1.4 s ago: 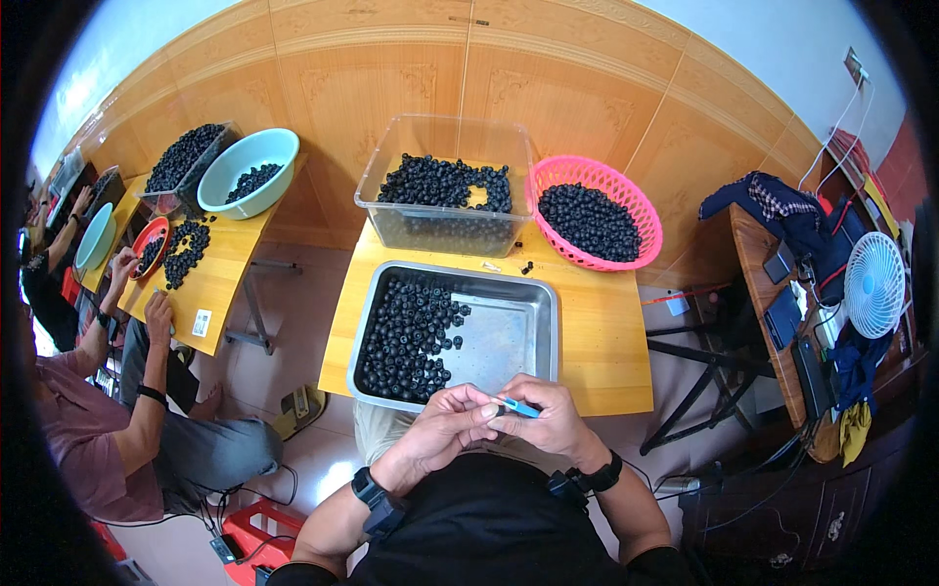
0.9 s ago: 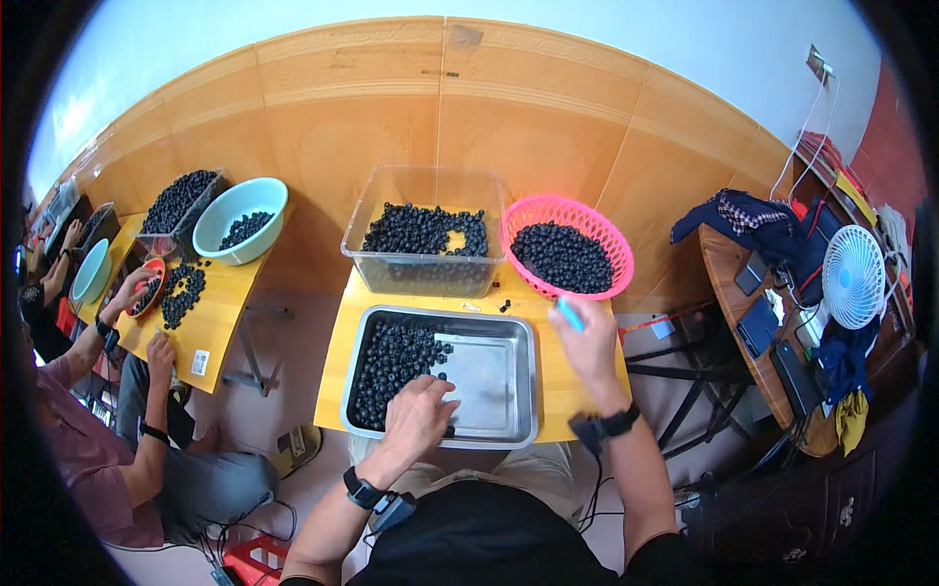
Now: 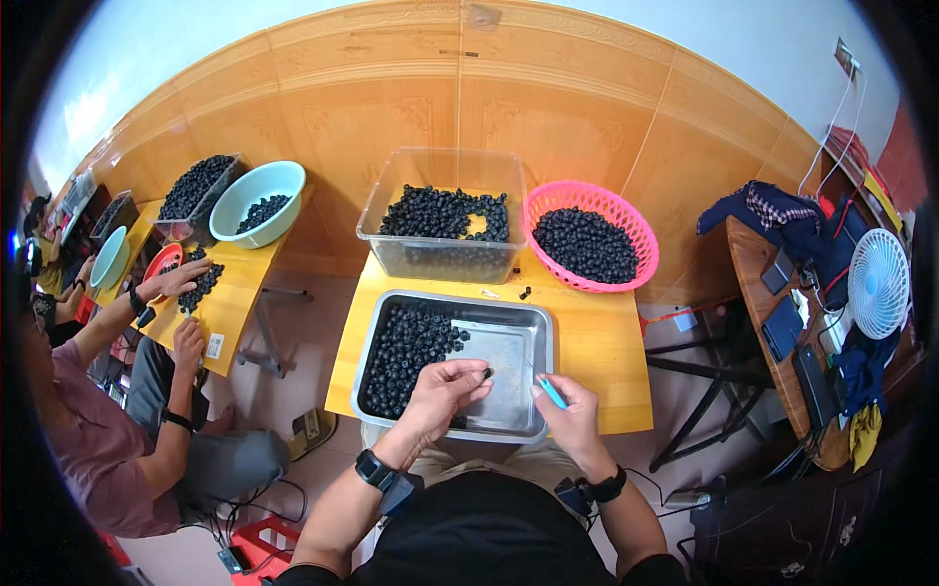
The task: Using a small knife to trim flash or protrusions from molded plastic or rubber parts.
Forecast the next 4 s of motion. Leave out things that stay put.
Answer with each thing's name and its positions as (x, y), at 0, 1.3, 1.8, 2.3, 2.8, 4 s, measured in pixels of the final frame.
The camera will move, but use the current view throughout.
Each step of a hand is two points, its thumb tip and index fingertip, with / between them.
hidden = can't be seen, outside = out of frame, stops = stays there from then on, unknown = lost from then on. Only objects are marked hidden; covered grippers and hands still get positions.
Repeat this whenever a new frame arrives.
small knife with blue handle: (543, 382) (501, 410) (501, 414) (508, 404) (504, 406) (563, 389)
small black molded part: (489, 372) (476, 392) (474, 401) (473, 410) (492, 415) hidden
left hand: (479, 375)/(486, 369) (463, 393)/(470, 388) (460, 404)/(468, 401) (460, 409)/(468, 407) (480, 414)/(485, 411) (447, 373)/(445, 361)
right hand: (536, 390)/(540, 378) (502, 423)/(508, 400) (504, 422)/(509, 400) (507, 419)/(507, 395) (500, 414)/(503, 392) (553, 395)/(554, 392)

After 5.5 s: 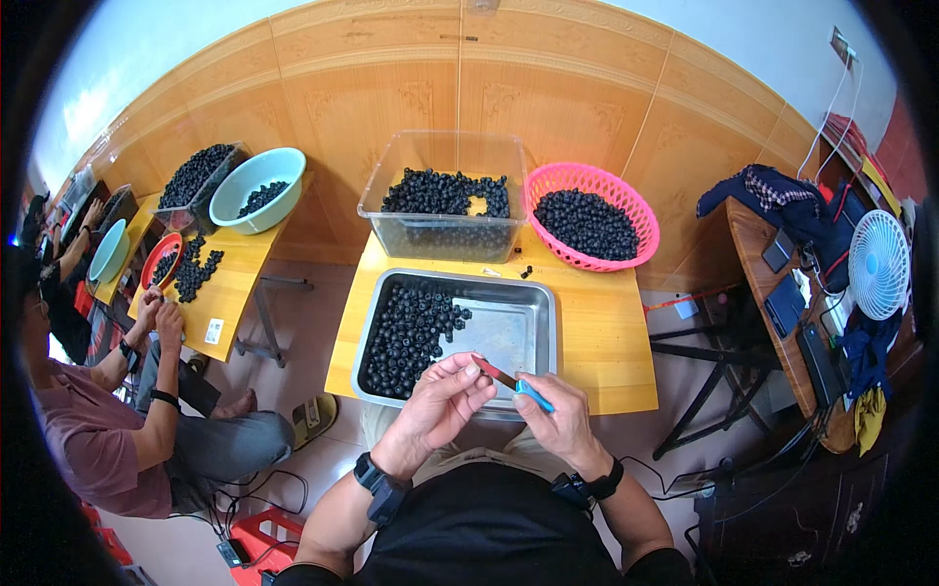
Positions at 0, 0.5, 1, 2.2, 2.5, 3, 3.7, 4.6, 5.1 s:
small knife with blue handle: (518, 384) (517, 389) (527, 378) (593, 265) (574, 339) (590, 365) (549, 383) (513, 393) (511, 398)
left hand: (469, 366)/(480, 359) (471, 374)/(482, 364) (466, 380)/(477, 372) (459, 383)/(454, 371) (456, 384)/(454, 370) (468, 398)/(473, 385) (485, 375)/(492, 367) (474, 382)/(478, 377) (471, 386)/(472, 385)
right hand: (518, 397)/(523, 376) (517, 401)/(522, 379) (525, 391)/(527, 370) (587, 271)/(598, 258) (568, 345)/(573, 337) (580, 372)/(581, 369) (541, 391)/(543, 383) (514, 406)/(517, 387) (512, 409)/(514, 390)

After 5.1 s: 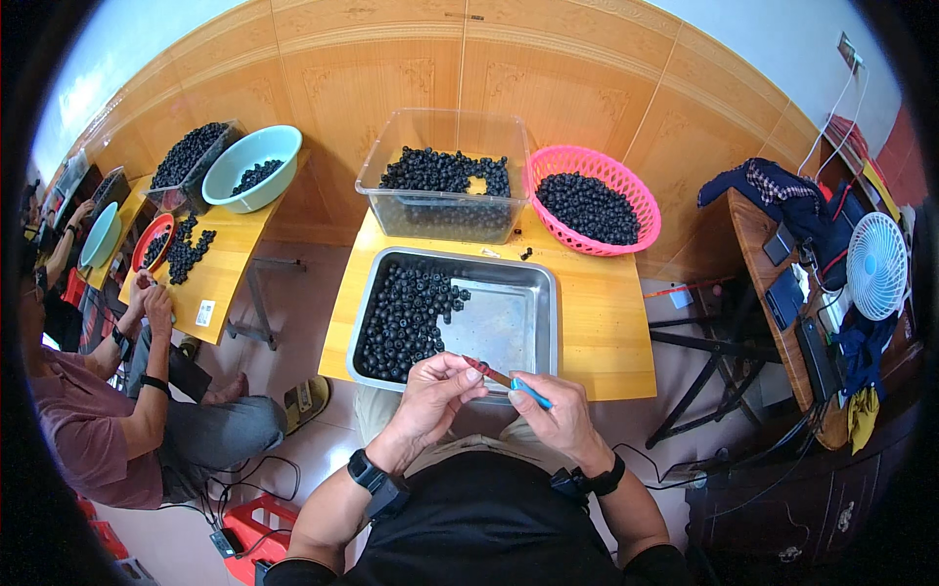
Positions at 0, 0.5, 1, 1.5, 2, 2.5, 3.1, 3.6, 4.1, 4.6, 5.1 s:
small knife with blue handle: (512, 382) (523, 367) (512, 368) (518, 369) (501, 387) (498, 392) (495, 391) (515, 378) (507, 383) (613, 240) (591, 313)
small black molded part: (483, 368) (480, 370) (499, 387) (502, 391) (491, 391) (487, 387) (479, 395) (483, 392) (495, 390) hidden hidden
left hand: (471, 369)/(472, 368) (470, 376)/(471, 369) (490, 391)/(493, 383) (492, 396)/(494, 388) (481, 390)/(483, 381) (475, 395)/(478, 381) (466, 397)/(469, 385) (472, 398)/(474, 388) (483, 395)/(488, 384) outside outside
right hand: (514, 393)/(514, 375) (524, 378)/(522, 365) (504, 382)/(500, 380) (509, 383)/(504, 391) (502, 404)/(501, 379) (501, 409)/(501, 380) (502, 399)/(504, 374) (506, 395)/(505, 372) (500, 396)/(502, 373) (603, 246)/(618, 229) (580, 324)/(589, 307)

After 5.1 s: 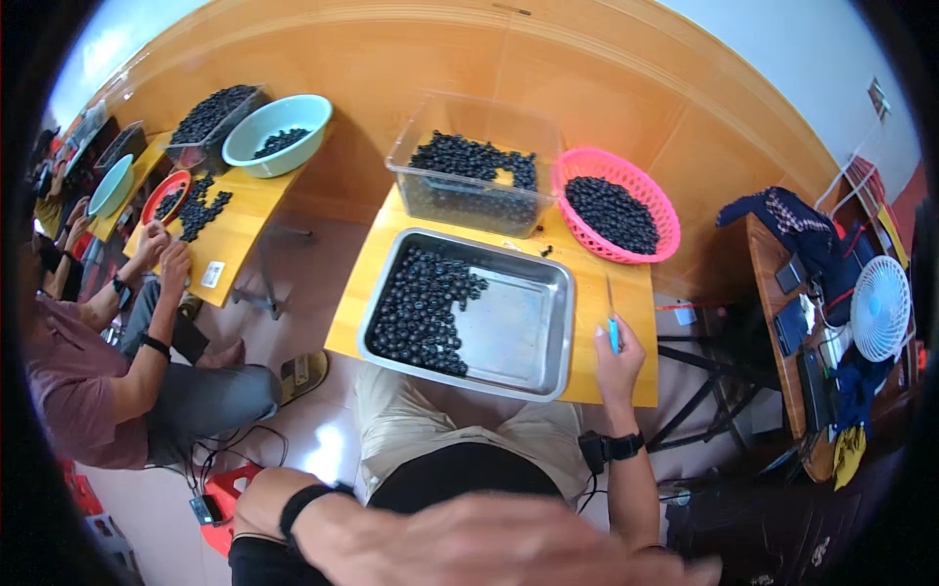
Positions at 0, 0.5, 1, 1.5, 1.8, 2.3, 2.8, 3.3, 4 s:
small knife with blue handle: (612, 321) (600, 349) (596, 354) (587, 346) (556, 341) (550, 350) (543, 356) (550, 361) (537, 372)
small black molded part: hidden hidden hidden (526, 313) (535, 324) (532, 336) (526, 345) (526, 353) (522, 358)
left hand: outside (492, 291)/(495, 283) (497, 296)/(502, 291) (517, 307)/(520, 307) (521, 318)/(528, 316) (522, 337)/(528, 332) (516, 346)/(523, 340) (514, 351)/(522, 346) (508, 362)/(514, 351)
right hand: (600, 330)/(610, 315) (589, 356)/(598, 343) (586, 361)/(591, 351) (580, 355)/(581, 343) (559, 351)/(555, 334) (554, 363)/(553, 342) (546, 371)/(551, 347) (552, 377)/(554, 351) (540, 386)/(544, 359)

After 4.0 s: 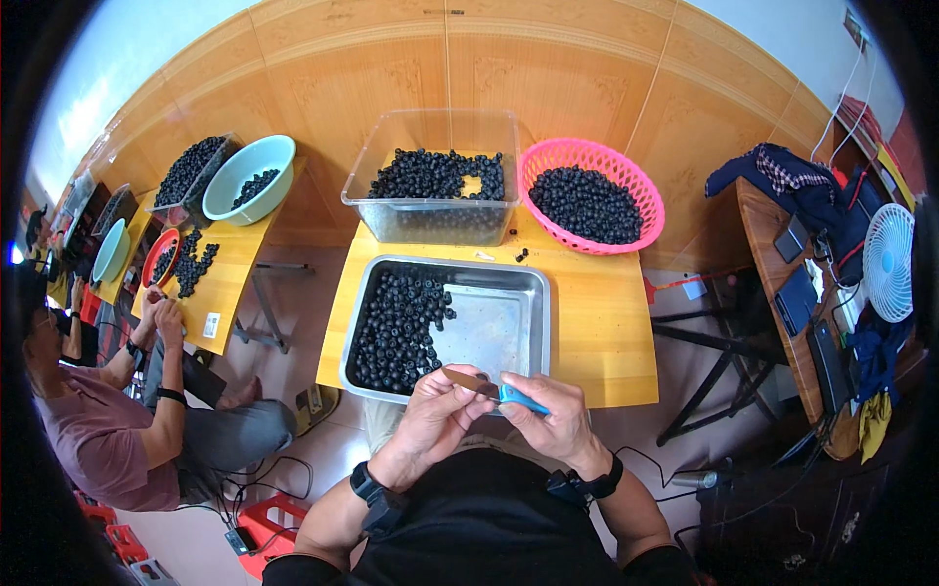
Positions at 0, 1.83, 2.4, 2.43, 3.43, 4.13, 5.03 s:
small knife with blue handle: (499, 391) (475, 401) (472, 395) (469, 397) (598, 216) (562, 345) (531, 368)
small black molded part: (481, 379) (450, 404) (455, 408) (457, 410) hidden hidden hidden
left hand: (467, 386)/(473, 372) (436, 406)/(444, 396) (443, 409)/(448, 400) (444, 409)/(450, 401) (453, 385)/(446, 383) (441, 331)/(440, 328) (451, 348)/(461, 346)
right hand: (503, 406)/(505, 376) (483, 411)/(488, 382) (469, 411)/(469, 382) (466, 412)/(464, 387) (581, 228)/(596, 215) (555, 354)/(562, 338) (523, 376)/(524, 366)

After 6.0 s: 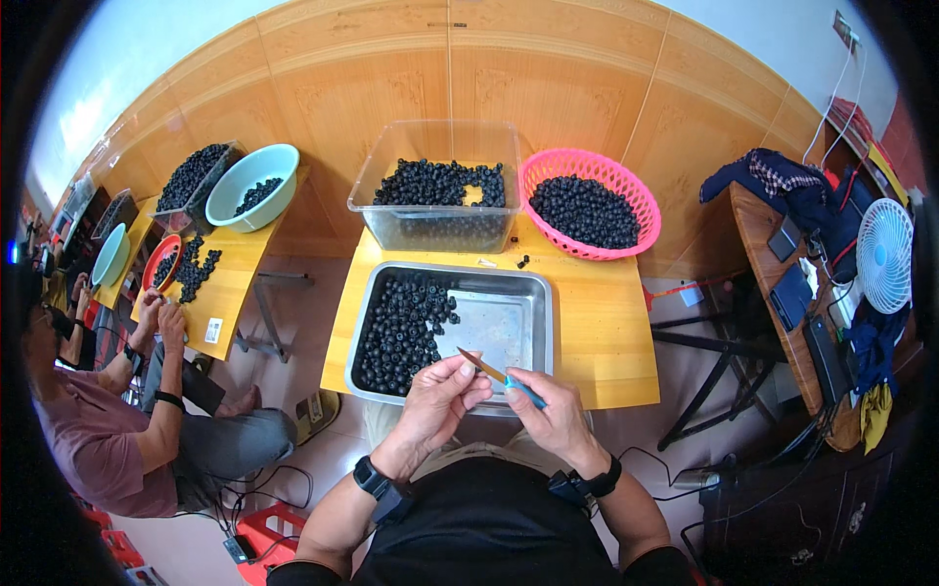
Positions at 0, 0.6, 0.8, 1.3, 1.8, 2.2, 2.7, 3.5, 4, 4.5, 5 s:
small knife with blue handle: (506, 379) (501, 386) (499, 390) (509, 381) (492, 397) (582, 227) (582, 313) (499, 357) (492, 366) (485, 381) (496, 374)
small black molded part: (477, 368) (479, 372) (478, 377) (475, 391) hidden hidden hidden hidden hidden hidden hidden
small black molded part: hidden hidden hidden hidden hidden hidden hidden (482, 361) (479, 370) (472, 364) (467, 376)
left hand: (465, 364)/(477, 357) (467, 373)/(477, 367) (467, 377)/(475, 372) (462, 388)/(471, 388) (479, 399)/(484, 393) (464, 345)/(463, 333) (456, 331)/(456, 328) (469, 361)/(474, 356) (467, 372)/(473, 362) (458, 371)/(463, 359) (454, 378)/(462, 371)
right hand: (510, 391)/(513, 370) (503, 400)/(508, 374) (502, 402)/(507, 377) (512, 394)/(512, 371) (490, 411)/(489, 383) (575, 243)/(588, 225) (574, 319)/(585, 304) (483, 372)/(484, 354) (486, 377)/(484, 364) (485, 398)/(493, 370) (494, 390)/(501, 366)

